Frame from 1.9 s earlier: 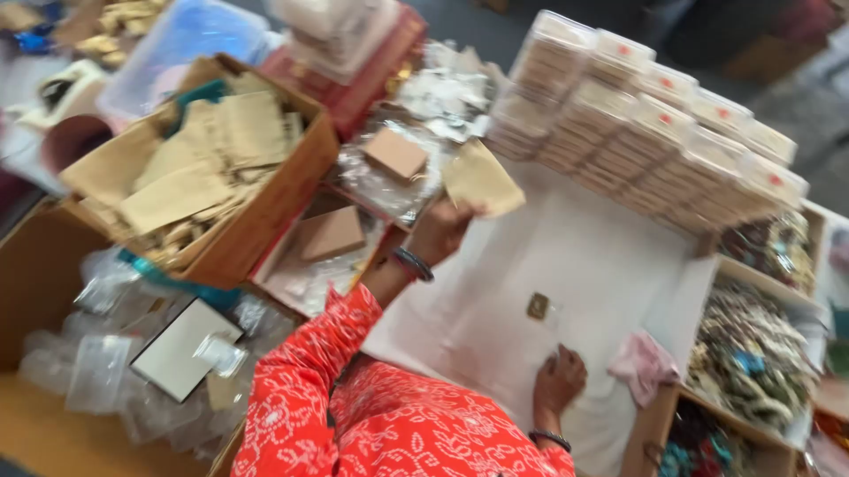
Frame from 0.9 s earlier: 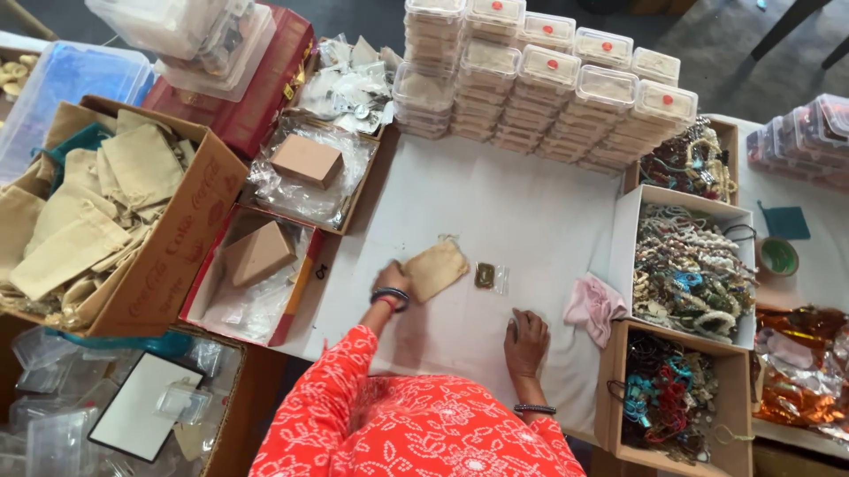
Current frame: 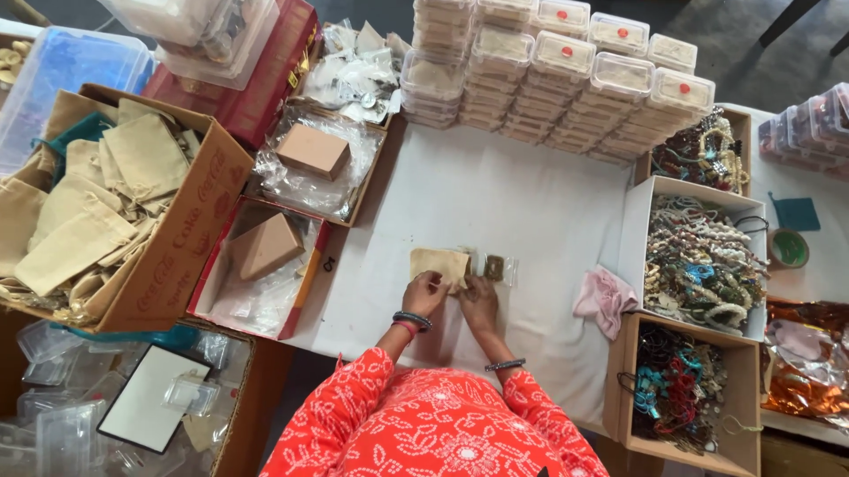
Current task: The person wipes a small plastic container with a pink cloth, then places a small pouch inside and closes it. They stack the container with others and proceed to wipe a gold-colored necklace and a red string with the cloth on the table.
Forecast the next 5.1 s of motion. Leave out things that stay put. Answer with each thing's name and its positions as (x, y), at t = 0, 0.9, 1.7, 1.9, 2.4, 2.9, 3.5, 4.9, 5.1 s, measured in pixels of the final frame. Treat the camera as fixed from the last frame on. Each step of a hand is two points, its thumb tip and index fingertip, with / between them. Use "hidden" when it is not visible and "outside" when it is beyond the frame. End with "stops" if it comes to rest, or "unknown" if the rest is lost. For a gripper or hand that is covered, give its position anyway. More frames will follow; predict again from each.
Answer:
beige drawstring pouch: (439, 268) (429, 275) (429, 276) (426, 276) (426, 276) (435, 275) (433, 274) (446, 280) (457, 280)
small clear packet with gold jewelry: (499, 269) (499, 269) (492, 270) (484, 279) (476, 288) (499, 291) (473, 286) hidden hidden
left hand: (449, 283)/(441, 278) (439, 282)/(437, 276) (463, 285)/(457, 269) (468, 282)/(472, 275) (473, 277)/(472, 281) (457, 283)/(446, 280) (451, 281)/(444, 284) (462, 295)/(456, 295) (461, 287)/(457, 288)
right hand: (460, 290)/(465, 277) (476, 289)/(474, 282) (502, 271)/(502, 268) (496, 279)/(497, 276) (482, 296)/(480, 286) (502, 295)/(503, 292) (475, 294)/(479, 286) (462, 302)/(463, 300) (477, 287)/(488, 270)

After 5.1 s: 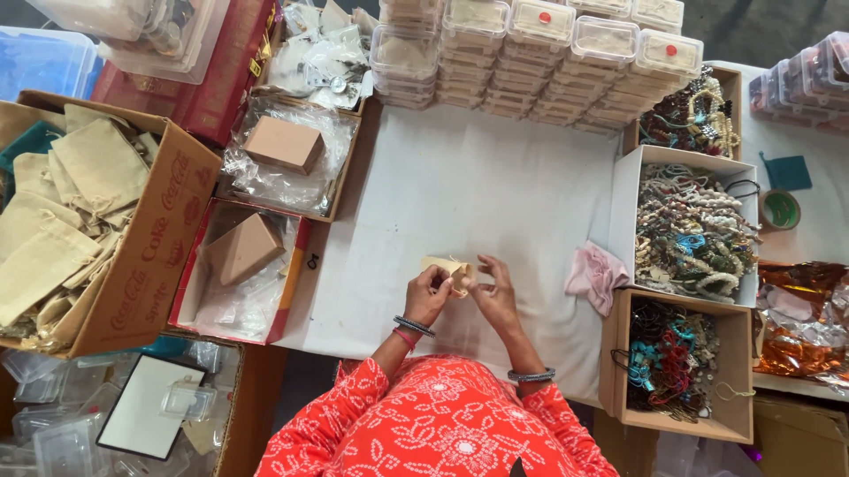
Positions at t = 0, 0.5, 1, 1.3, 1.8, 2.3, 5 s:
beige drawstring pouch: (447, 272) (474, 264) (461, 277) (478, 263) (481, 252) (472, 254) (464, 249)
left hand: (451, 279)/(447, 280) (439, 267)/(434, 264) (440, 269)/(450, 264) (458, 251)/(457, 241) (455, 290)/(449, 261) (456, 313)/(461, 281) unknown
right hand: (468, 278)/(478, 259) (490, 275)/(488, 262) (482, 275)/(480, 263) (502, 264)/(507, 251) (505, 265)/(522, 251) (488, 264)/(493, 251) (472, 260)/(497, 241)

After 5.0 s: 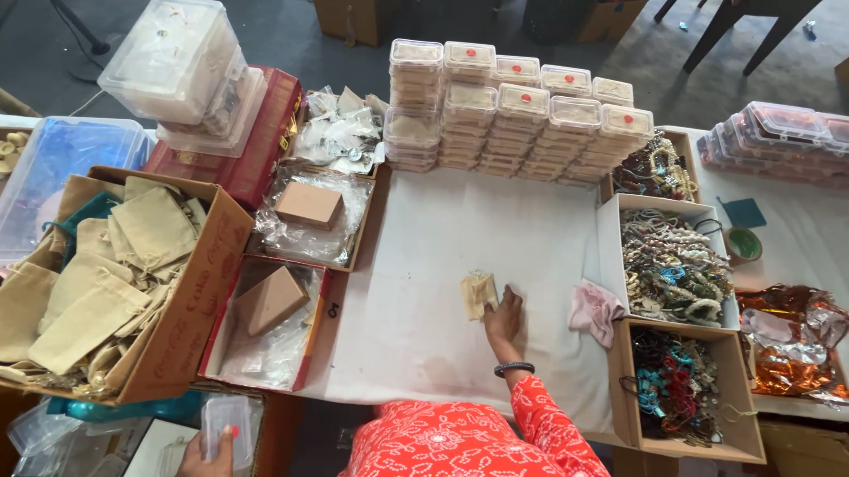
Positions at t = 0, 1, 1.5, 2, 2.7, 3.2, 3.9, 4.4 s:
beige drawstring pouch: (479, 294) (530, 280) (547, 286) stops
pink cloth: (596, 310) (596, 310) (588, 288) (553, 340) (470, 278) (471, 273) (444, 301) (445, 300)
right hand: (487, 304)/(508, 285) (538, 288)/(543, 282) (573, 313)/(579, 280) (562, 346)/(559, 331) (472, 298)/(469, 272) (477, 288)/(471, 267) (449, 316)/(439, 298) (450, 312)/(442, 292)

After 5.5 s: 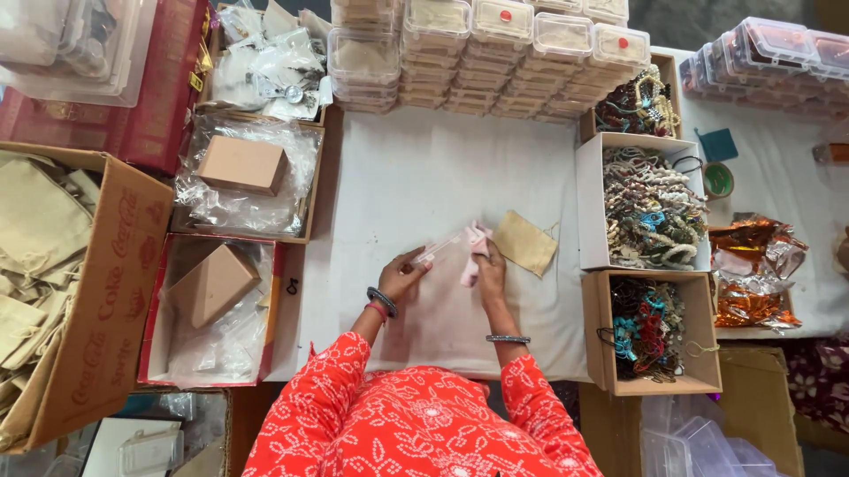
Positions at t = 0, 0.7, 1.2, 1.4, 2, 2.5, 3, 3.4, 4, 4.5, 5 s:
clear plastic container with red sticker: (447, 254) (428, 263) (425, 260) (435, 253) (434, 259) (433, 269) (431, 256) (423, 260) (426, 258) (442, 257) (428, 255)
pink cloth: (475, 253) (443, 255) (432, 253) (473, 247) (463, 274) (444, 259) (462, 250) (441, 249) (454, 248) (457, 244) (441, 245)
left hand: (430, 266)/(422, 247) (424, 271)/(420, 251) (427, 269)/(420, 251) (428, 269)/(420, 254) (431, 265)/(422, 264) (441, 272)/(426, 266) (427, 260)/(410, 269) (404, 251)/(413, 273) (427, 267)/(416, 259) (439, 263)/(435, 242) (433, 268)/(427, 249)
right hand: (474, 254)/(479, 234) (448, 278)/(441, 252) (437, 274)/(431, 248) (468, 256)/(472, 234) (463, 267)/(462, 260) (447, 276)/(443, 257) (456, 264)/(459, 241) (441, 272)/(439, 247) (453, 265)/(456, 244) (455, 266)/(458, 238) (446, 269)/(439, 241)

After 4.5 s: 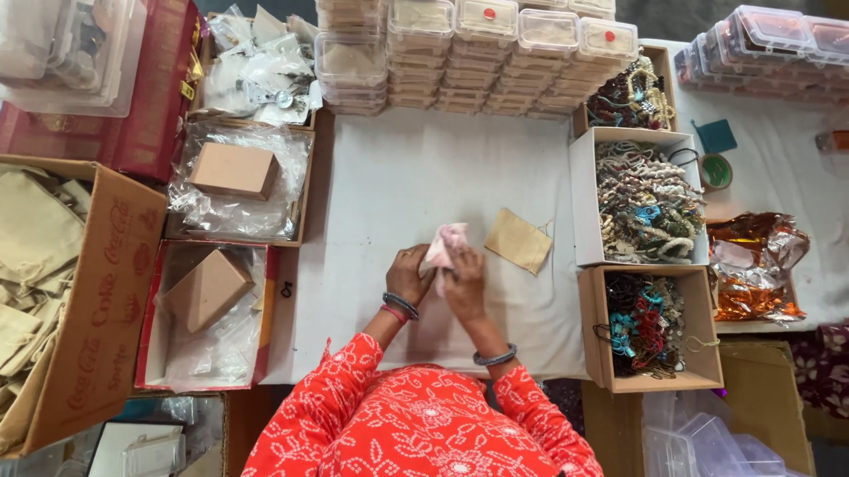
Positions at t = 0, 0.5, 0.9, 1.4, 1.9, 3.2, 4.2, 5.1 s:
clear plastic container with red sticker: (435, 261) (422, 260) (419, 245) (421, 261) (445, 267) (432, 266) (436, 278) (432, 288)
pink cloth: (447, 246) (431, 249) (458, 242) (430, 260) (487, 291) (491, 259) (515, 275) (515, 275)
left hand: (432, 267)/(427, 246) (427, 272)/(420, 254) (424, 257)/(404, 233) (411, 256)/(410, 243) (417, 265)/(423, 244) (421, 291)/(404, 247) (428, 282)/(412, 253) (415, 262)/(421, 254)
right hand: (448, 269)/(449, 241) (438, 272)/(429, 245) (457, 257)/(456, 231) (434, 285)/(429, 260) (486, 290)/(495, 271) (489, 276)/(492, 253) (454, 288)/(456, 274) (464, 259)/(460, 259)

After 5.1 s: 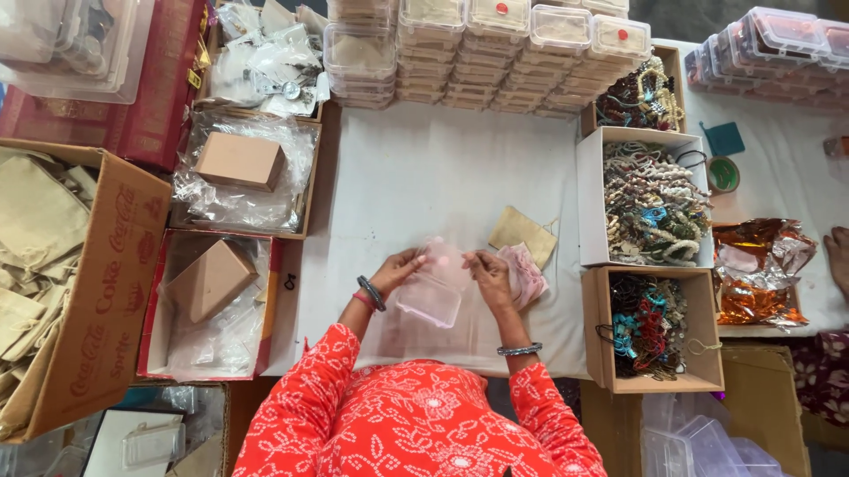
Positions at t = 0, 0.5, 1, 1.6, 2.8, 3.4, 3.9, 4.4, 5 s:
clear plastic container with red sticker: (435, 282) (435, 265) (442, 252) (432, 246) (433, 245) (440, 253) (425, 236) (449, 252) (426, 243)
pink cloth: (523, 273) (501, 270) (457, 246) (431, 252) (439, 268) (432, 278) (432, 265) (442, 262) (452, 259)
left hand: (420, 256)/(425, 247) (409, 243)/(420, 240) (423, 247)/(434, 242) (411, 244)/(421, 233) (426, 242)/(431, 235) (434, 244)/(442, 244) (413, 234)/(426, 227) (444, 248)/(448, 253) (410, 236)/(428, 231)
right hand: (469, 255)/(465, 254) (485, 289)/(508, 260) (459, 262)/(462, 238) (446, 265)/(436, 243) (436, 269)/(433, 248) (439, 280)/(430, 267) (432, 271)/(430, 249) (440, 284)/(433, 274) (448, 267)/(447, 256)

